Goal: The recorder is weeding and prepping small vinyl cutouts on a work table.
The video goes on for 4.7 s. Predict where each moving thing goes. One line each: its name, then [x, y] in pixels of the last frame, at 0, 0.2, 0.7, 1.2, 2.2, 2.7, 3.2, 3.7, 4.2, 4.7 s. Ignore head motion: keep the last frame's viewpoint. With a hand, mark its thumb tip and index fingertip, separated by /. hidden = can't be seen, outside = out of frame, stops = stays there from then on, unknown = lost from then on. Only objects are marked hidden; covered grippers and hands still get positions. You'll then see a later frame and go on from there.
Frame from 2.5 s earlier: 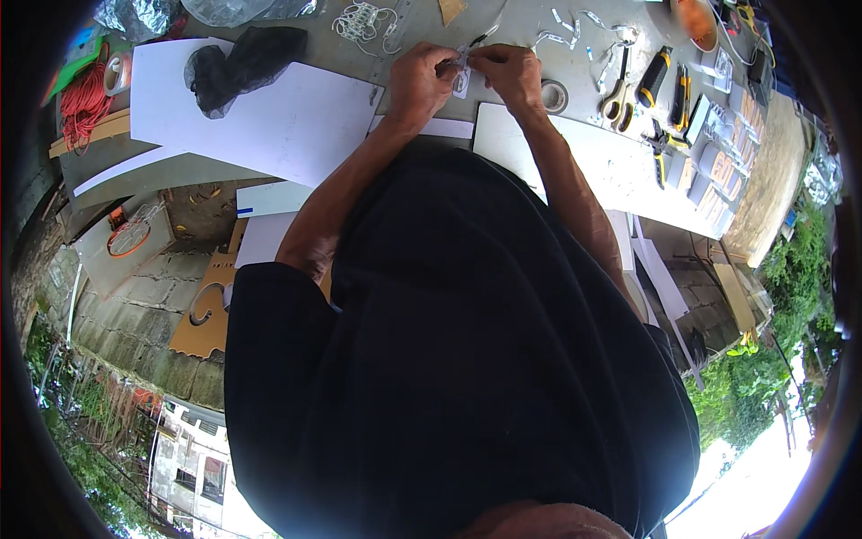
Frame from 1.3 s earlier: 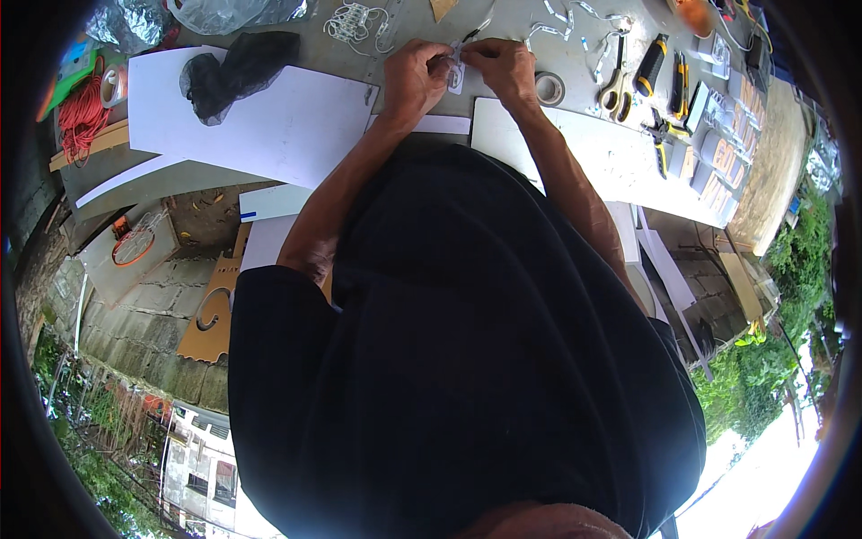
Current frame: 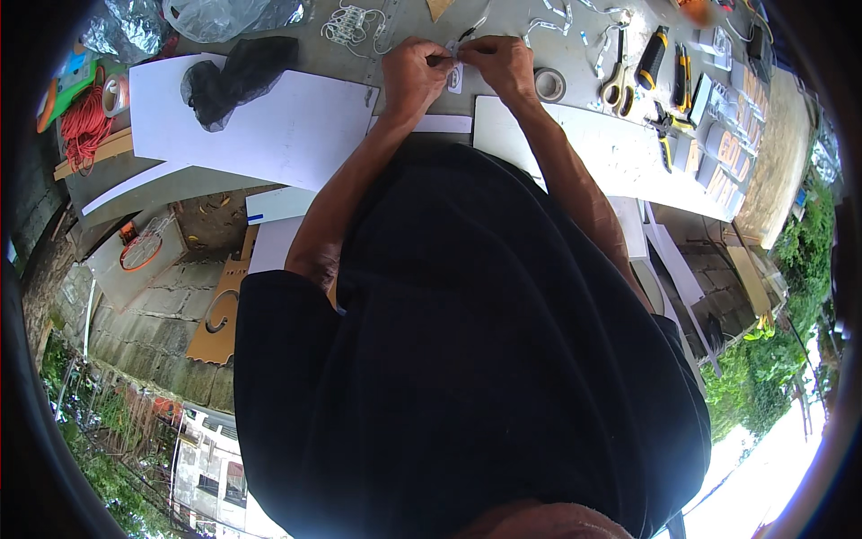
left hand: [454, 61]/[446, 53] [454, 61]/[446, 53] [453, 62]/[446, 55] [454, 60]/[446, 54] [432, 63]/[429, 52] [449, 73]/[436, 54] [457, 72]/[439, 53] stops
right hand: [461, 53]/[462, 48] [466, 54]/[462, 51] [463, 51]/[467, 53] [462, 49]/[466, 52] [457, 59]/[468, 63] [477, 78]/[470, 64] [475, 76]/[469, 59] [481, 78]/[471, 66] [484, 77]/[473, 65] [477, 75]/[474, 66]

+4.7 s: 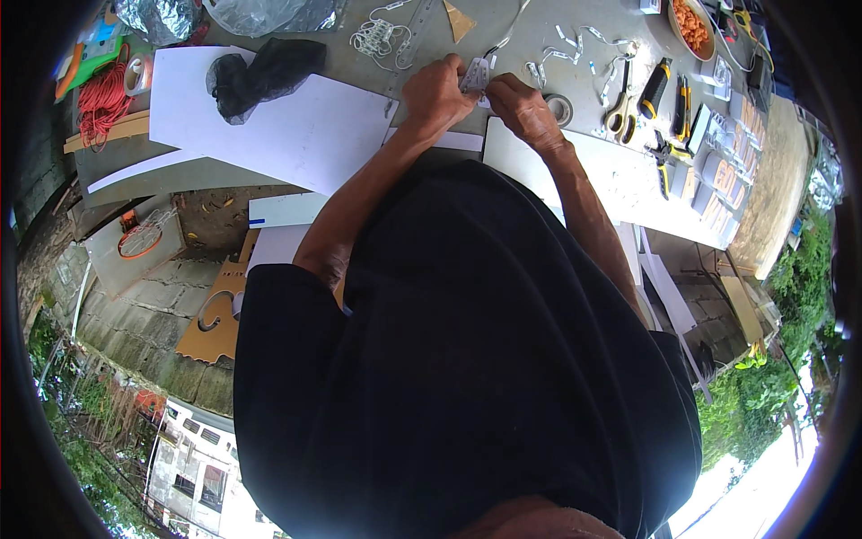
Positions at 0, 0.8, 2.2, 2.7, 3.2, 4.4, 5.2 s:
right hand: [491, 97]/[488, 88] [484, 99]/[488, 90] [491, 97]/[490, 87] [494, 97]/[492, 87] [495, 94]/[494, 88] [493, 107]/[491, 97] [488, 113]/[485, 106]

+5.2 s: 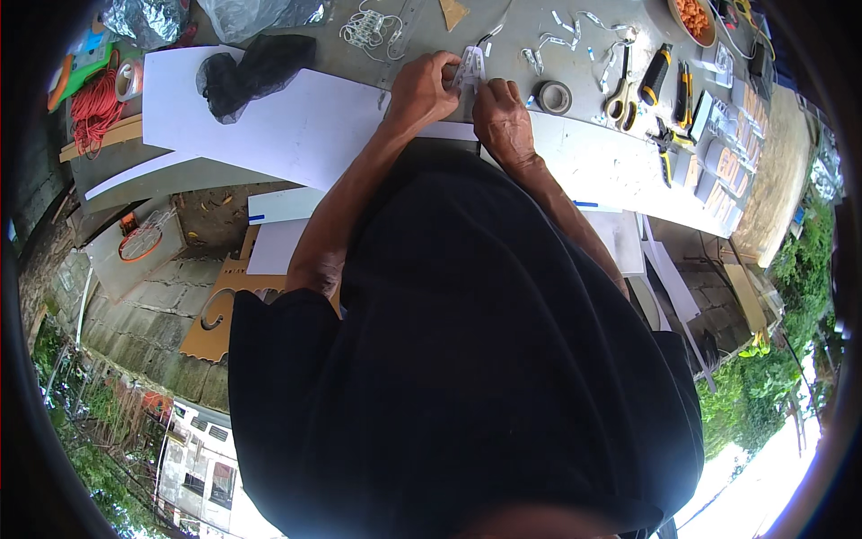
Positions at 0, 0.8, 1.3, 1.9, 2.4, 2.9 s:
white letter A cutout with LED strip and wire: [470, 67] [467, 73] [460, 71] [477, 90] [608, 75] [746, 143]
left hand: [456, 86]/[456, 62] [446, 97]/[449, 72] [445, 90]/[443, 74] [473, 66]/[470, 70] [564, 70]/[557, 74] [533, 101]/[530, 102]
right hand: [484, 102]/[481, 96] [477, 104]/[486, 83] [475, 91]/[485, 83] [497, 98]/[508, 84] [620, 102]/[632, 91] [743, 158]/[749, 154]

